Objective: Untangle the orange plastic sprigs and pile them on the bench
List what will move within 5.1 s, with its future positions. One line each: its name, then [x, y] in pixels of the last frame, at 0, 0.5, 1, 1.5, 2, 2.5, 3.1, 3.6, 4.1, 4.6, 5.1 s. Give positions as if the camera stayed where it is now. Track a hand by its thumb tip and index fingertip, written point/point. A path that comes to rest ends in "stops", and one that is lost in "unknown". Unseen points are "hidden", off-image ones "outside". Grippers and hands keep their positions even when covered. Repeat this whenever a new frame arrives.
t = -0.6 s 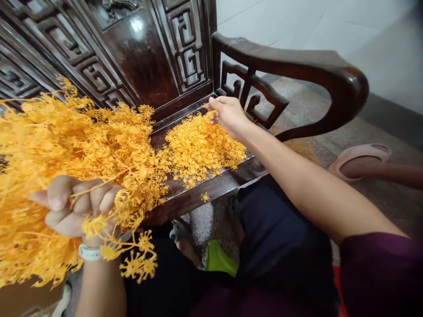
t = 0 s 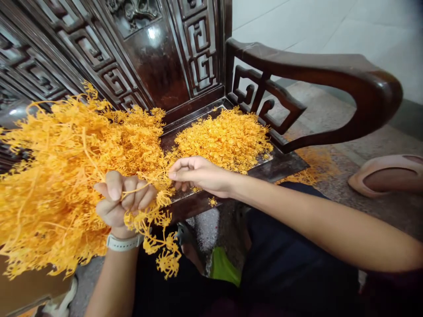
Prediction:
orange plastic branched sprig: [147, 211] [168, 183] [183, 186] [183, 201] [173, 188] [184, 177] [177, 177] [180, 173] [171, 190] [176, 176] [184, 182]
left hand: [104, 182]/[119, 201] [160, 175]/[165, 186] [179, 174]/[183, 186] [177, 186]/[181, 195] [151, 160]/[154, 160] [170, 172]/[157, 149] [175, 175]/[155, 148] [186, 175]/[177, 162] [172, 174]/[175, 183] [172, 169]/[171, 165] [184, 173]/[180, 171]
right hand: [167, 177]/[171, 176] [204, 130]/[211, 129] [212, 129]/[219, 121] [220, 113]/[226, 107] [228, 111]/[227, 109] [195, 129]/[207, 139] [174, 176]/[180, 169] [176, 159]/[186, 157] [172, 160]/[184, 159] [180, 163]/[192, 167] [178, 173]/[188, 172]

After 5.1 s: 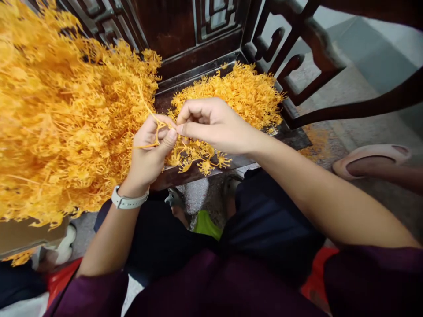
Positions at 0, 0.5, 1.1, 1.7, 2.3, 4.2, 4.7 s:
orange plastic branched sprig: [180, 143] [180, 151] [167, 174] [184, 152] [188, 153] [173, 140] [186, 129]
left hand: [180, 130]/[175, 130] [184, 136]/[177, 137] [149, 147]/[157, 144] [183, 131]/[183, 134] [195, 142]/[179, 160] unknown
right hand: [173, 129]/[186, 130] [170, 141]/[185, 138] [183, 149]/[196, 156] [201, 92]/[203, 104] [180, 129]/[193, 131] [203, 155]/[206, 152] [205, 117]/[208, 119]

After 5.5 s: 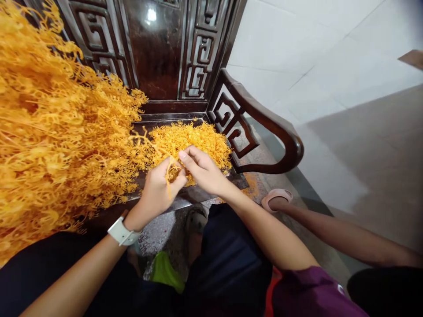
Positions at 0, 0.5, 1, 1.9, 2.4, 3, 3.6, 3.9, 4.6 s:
orange plastic branched sprig: [171, 167] [177, 181] [184, 180] [178, 167] [176, 169] [179, 171] [172, 178] [169, 171] [169, 187]
left hand: [182, 171]/[180, 173] [195, 177]/[188, 178] [189, 179]/[182, 187] [184, 163]/[171, 177] [186, 170]/[182, 171] [189, 164]/[187, 169] [181, 168]/[178, 173] [179, 164]/[179, 166] [183, 181]/[181, 192]
right hand: [179, 152]/[184, 164] [179, 148]/[193, 162] [188, 152]/[189, 164] [193, 133]/[193, 150] [174, 165]/[176, 158] [180, 153]/[185, 152] [206, 126]/[211, 127] [200, 132]/[202, 139] [183, 164]/[184, 173]

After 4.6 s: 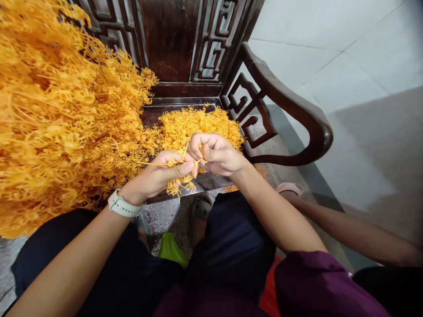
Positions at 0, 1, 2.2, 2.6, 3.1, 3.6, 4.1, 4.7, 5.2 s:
orange plastic branched sprig: [184, 172] [187, 155] [180, 146] [177, 146] [190, 145] [176, 152] [172, 145] [178, 156] [182, 162]
left hand: [199, 166]/[196, 178] [183, 137]/[187, 137] [184, 139]/[182, 152] [181, 141]/[183, 152] [193, 158]/[182, 174] [183, 143]/[187, 147] [179, 140]/[184, 141] [187, 148]/[182, 153] [190, 156]/[185, 165]
right hand: [201, 149]/[200, 159] [219, 121]/[217, 122] [199, 131]/[201, 140] [194, 138]/[193, 133] [216, 110]/[222, 117] [215, 115]/[215, 113] [199, 131]/[193, 141] [191, 144]/[195, 151] [227, 111]/[227, 118]

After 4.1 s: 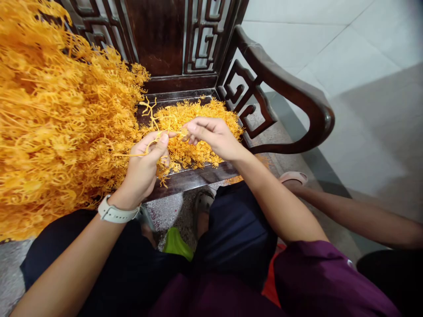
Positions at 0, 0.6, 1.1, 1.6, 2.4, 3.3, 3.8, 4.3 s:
orange plastic branched sprig: [163, 141] [169, 152] [173, 157] [170, 154] [166, 160] [141, 144] [167, 154] [166, 147]
left hand: [169, 135]/[175, 136] [177, 142]/[173, 148] [180, 151]/[177, 161] [174, 136]/[176, 125] [173, 150]/[158, 154] [145, 123]/[150, 125] [183, 154]/[184, 138] [149, 118]/[157, 140]
right hand: [188, 124]/[185, 135] [180, 138]/[186, 145] [219, 101]/[220, 109] [205, 110]/[209, 122] [177, 151]/[180, 151] [188, 132]/[191, 130] [180, 135]/[183, 138] [193, 126]/[197, 130]

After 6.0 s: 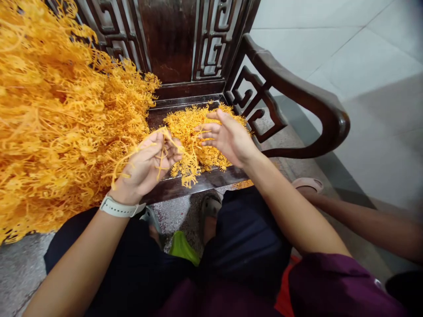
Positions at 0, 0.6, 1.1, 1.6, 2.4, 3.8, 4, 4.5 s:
orange plastic branched sprig: [167, 154] [158, 156] [169, 149] [213, 130] [181, 155] [179, 204] [176, 209] [173, 206]
left hand: [171, 134]/[168, 140] [154, 128]/[157, 137] [169, 135]/[163, 140] [191, 181]/[189, 160] [189, 149]/[185, 161] [200, 190]/[194, 204] [197, 197]/[190, 211] [186, 165]/[165, 187]
right hand: [215, 110]/[209, 121] [189, 142]/[188, 122] [184, 151]/[183, 153] [235, 110]/[230, 120] [190, 131]/[194, 143] [195, 164]/[196, 168] [199, 173]/[199, 175] [219, 138]/[212, 140]

